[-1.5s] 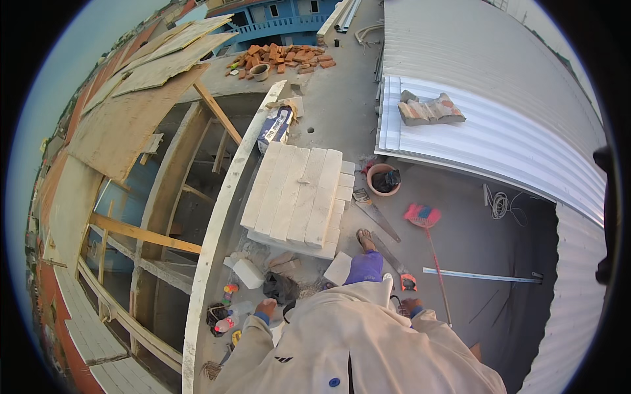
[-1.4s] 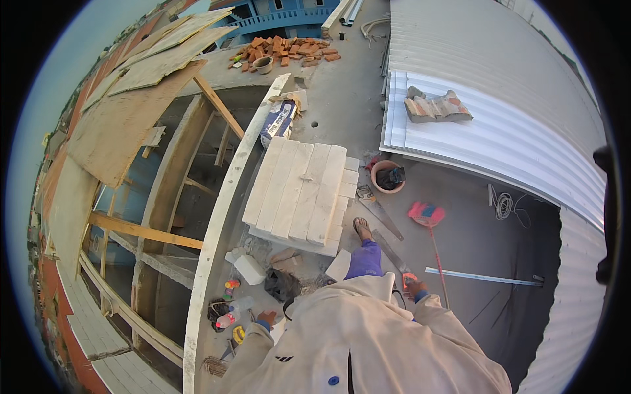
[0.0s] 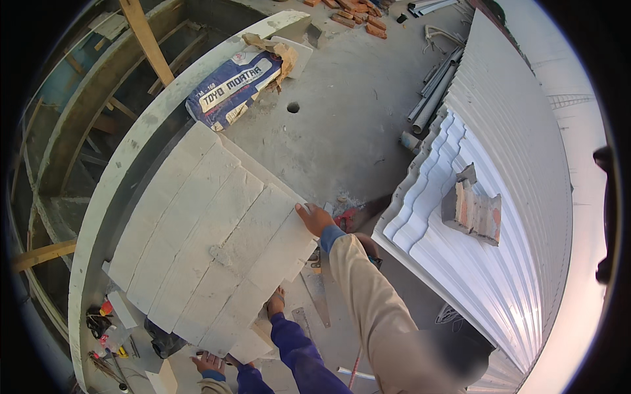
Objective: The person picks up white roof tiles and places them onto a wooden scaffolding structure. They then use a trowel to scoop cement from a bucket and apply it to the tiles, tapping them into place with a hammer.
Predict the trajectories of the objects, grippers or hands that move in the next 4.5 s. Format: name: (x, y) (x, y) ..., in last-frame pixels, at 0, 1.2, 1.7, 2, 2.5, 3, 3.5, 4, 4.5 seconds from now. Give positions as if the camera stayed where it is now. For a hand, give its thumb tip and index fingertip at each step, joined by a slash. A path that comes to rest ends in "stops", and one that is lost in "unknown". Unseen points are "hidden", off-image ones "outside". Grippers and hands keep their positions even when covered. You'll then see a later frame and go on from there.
white concrete block: (261, 286) (237, 348) (296, 361) (331, 300) (345, 294) (349, 300) (319, 326) (344, 347) (366, 350)
white concrete block: (232, 264) (232, 264) (232, 264) (232, 264) (251, 266) (263, 275) (250, 299) (223, 352) (266, 306)
left hand: (188, 355)/(204, 352) outside outside outside/(255, 362) (172, 326)/(185, 321) (202, 330)/(219, 324) (204, 364)/(225, 355) (180, 393)/(201, 393) (286, 356)/(267, 324)
right hand: (295, 205)/(307, 206) (273, 274)/(290, 258) (348, 353)/(380, 314) (415, 268)/(433, 242) (413, 273)/(439, 236) (403, 298)/(435, 254) (360, 292)/(402, 249) (349, 288)/(388, 248) (348, 285)/(383, 249)

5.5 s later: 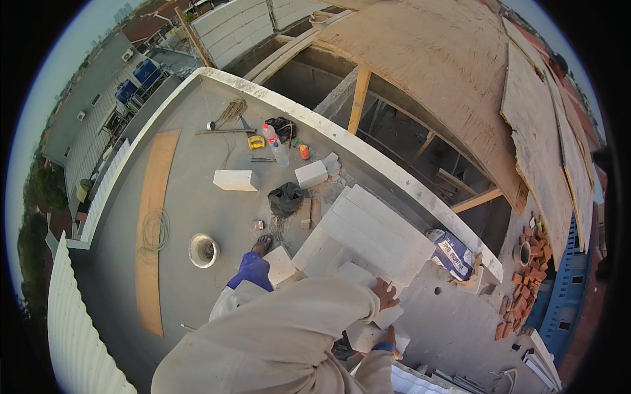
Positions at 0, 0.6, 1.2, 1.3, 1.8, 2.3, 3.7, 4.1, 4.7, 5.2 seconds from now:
white concrete block: (367, 337) (346, 318) (282, 260) (259, 240) (208, 144) (208, 113) (271, 61) (296, 50) (331, 52) (346, 64)
white concrete block: (370, 294) (301, 252) (151, 215) (140, 212) (134, 209) (146, 169) (240, 59) (245, 57) (245, 63) (250, 55)
left hand: (377, 306)/(395, 300) (279, 267)/(289, 231) (153, 228)/(141, 205) (143, 227)/(131, 206) (134, 219)/(119, 214) (147, 177)/(134, 174) (229, 65)/(224, 56) (235, 62)/(230, 55) (238, 69)/(230, 61) (233, 64)/(226, 55)
right hand: (392, 324)/(393, 343) (349, 340)/(389, 347) (273, 279)/(308, 257) (254, 256)/(287, 235) (211, 156)/(233, 127) (206, 120)/(230, 98) (264, 58)/(297, 50) (287, 48)/(320, 39) (319, 53)/(352, 48) (344, 66)/(368, 63)

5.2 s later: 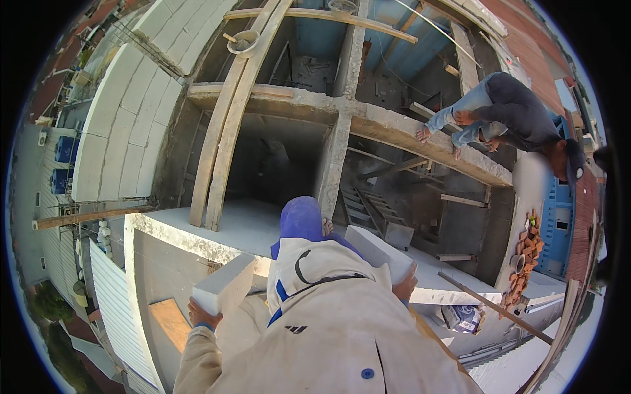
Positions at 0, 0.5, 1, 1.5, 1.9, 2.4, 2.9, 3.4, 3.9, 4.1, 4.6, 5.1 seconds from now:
white concrete block: (380, 253) (398, 205) (414, 136) (400, 80) (387, 55) (341, 21) outside (251, 17) (272, 31) (276, 34) (264, 28) (264, 28)
white concrete block: (226, 287) (245, 264) (283, 176) (301, 96) (287, 77) (237, 63) (205, 53) (209, 55) (213, 72) (213, 75) (210, 64) (208, 69)
left hand: (220, 314)/(189, 296) (253, 282)/(214, 277) (282, 209)/(244, 220) (303, 129)/(264, 138) (292, 107)/(254, 123) (249, 85)/(217, 106) (219, 75)/(190, 90) (214, 75)/(186, 85) (198, 66)/(176, 80) (197, 66)/(176, 80) (206, 73)/(179, 84) (214, 73)/(183, 86)
right hand: (385, 275)/(417, 262) (406, 224)/(432, 199) (421, 154)/(436, 124) (414, 93)/(421, 67) (403, 65)/(403, 42) (349, 20)/(345, 4) outside (257, 9)/outside (296, 34)/(303, 19) (298, 39)/(305, 25) (292, 33)/(294, 24) (241, 62)/(247, 61)

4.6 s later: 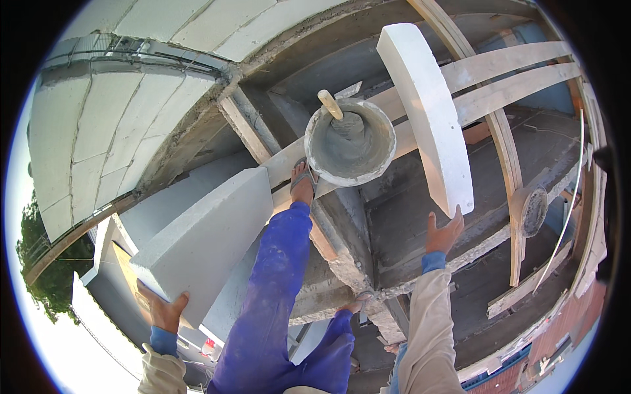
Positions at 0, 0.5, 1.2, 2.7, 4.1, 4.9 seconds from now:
white concrete block: (205, 242) (206, 227) (223, 227) (377, 147) (405, 123) (405, 123)
grey mortar bucket: (350, 142) (351, 142) (363, 219) (347, 297) (367, 336) (476, 317)
trowel with wooden handle: (339, 117) (341, 116) (373, 199) (368, 303) (400, 348) (480, 351)
left hand: (184, 295)/(142, 273) (197, 306)/(148, 286) (235, 213)/(212, 210) (345, 147)/(390, 141) (204, 237)/(200, 240) outside
right hand: (433, 215)/(459, 205) (302, 194)/(319, 185) (337, 260)/(344, 269) (319, 326)/(316, 335) (364, 341)/(361, 343) (460, 335)/(441, 337)

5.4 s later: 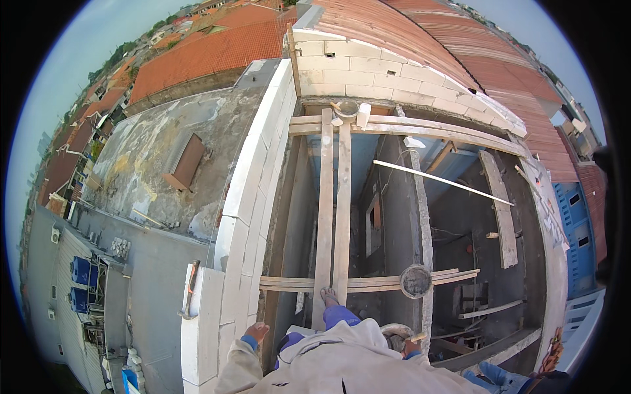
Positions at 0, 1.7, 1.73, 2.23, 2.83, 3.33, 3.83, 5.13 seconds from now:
grey mortar bucket: (397, 337) (282, 161) (280, 161) (292, 192) (289, 202) (284, 188) (289, 188) (284, 199)
trowel with wooden handle: (414, 339) (282, 135) (281, 136) (292, 178) (276, 188) (274, 178) (283, 177) (293, 185)
left hand: (268, 328)/(264, 322) (297, 173)/(282, 193) (295, 175)/(281, 193) (309, 200)/(303, 218) (309, 202)/(301, 223) (305, 192)/(294, 213) (309, 192)/(298, 211) (308, 204)/(293, 223)
right hand: (407, 337)/(405, 343) (259, 149)/(262, 157) (262, 153)/(263, 159) (285, 167)/(276, 160) (280, 179)/(275, 178) (282, 164)/(274, 169) (293, 164)/(283, 174) (302, 154)/(303, 152)

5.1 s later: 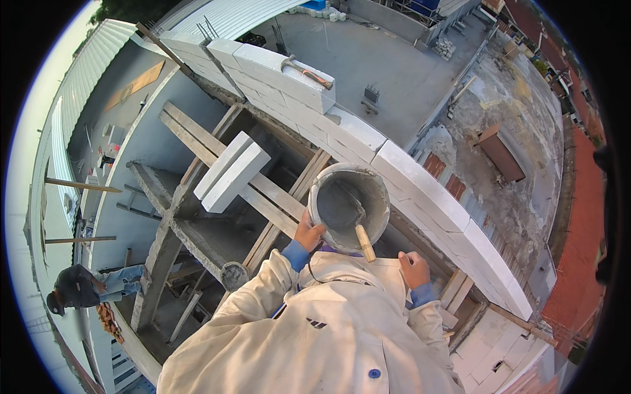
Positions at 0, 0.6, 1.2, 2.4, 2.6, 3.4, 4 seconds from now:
grey mortar bucket: (349, 207) (373, 180) (351, 152) (327, 142) (319, 143) (317, 145) (325, 159)
trowel with wooden handle: (359, 227) (364, 186) (383, 162) (352, 181) (352, 163) (359, 196) (359, 203)
left hand: (323, 227)/(317, 201) (338, 198)/(340, 168) (324, 182)/(317, 152) (297, 174)/(286, 148) (295, 175)/(287, 158) (295, 180)/(283, 161) (306, 182)/(296, 160)
right hand: (392, 260)/(398, 264) (373, 211)/(376, 199) (385, 187)/(390, 167) (368, 207)/(368, 192) (376, 212)/(375, 189) (386, 220)/(375, 228) (372, 230)/(374, 215)

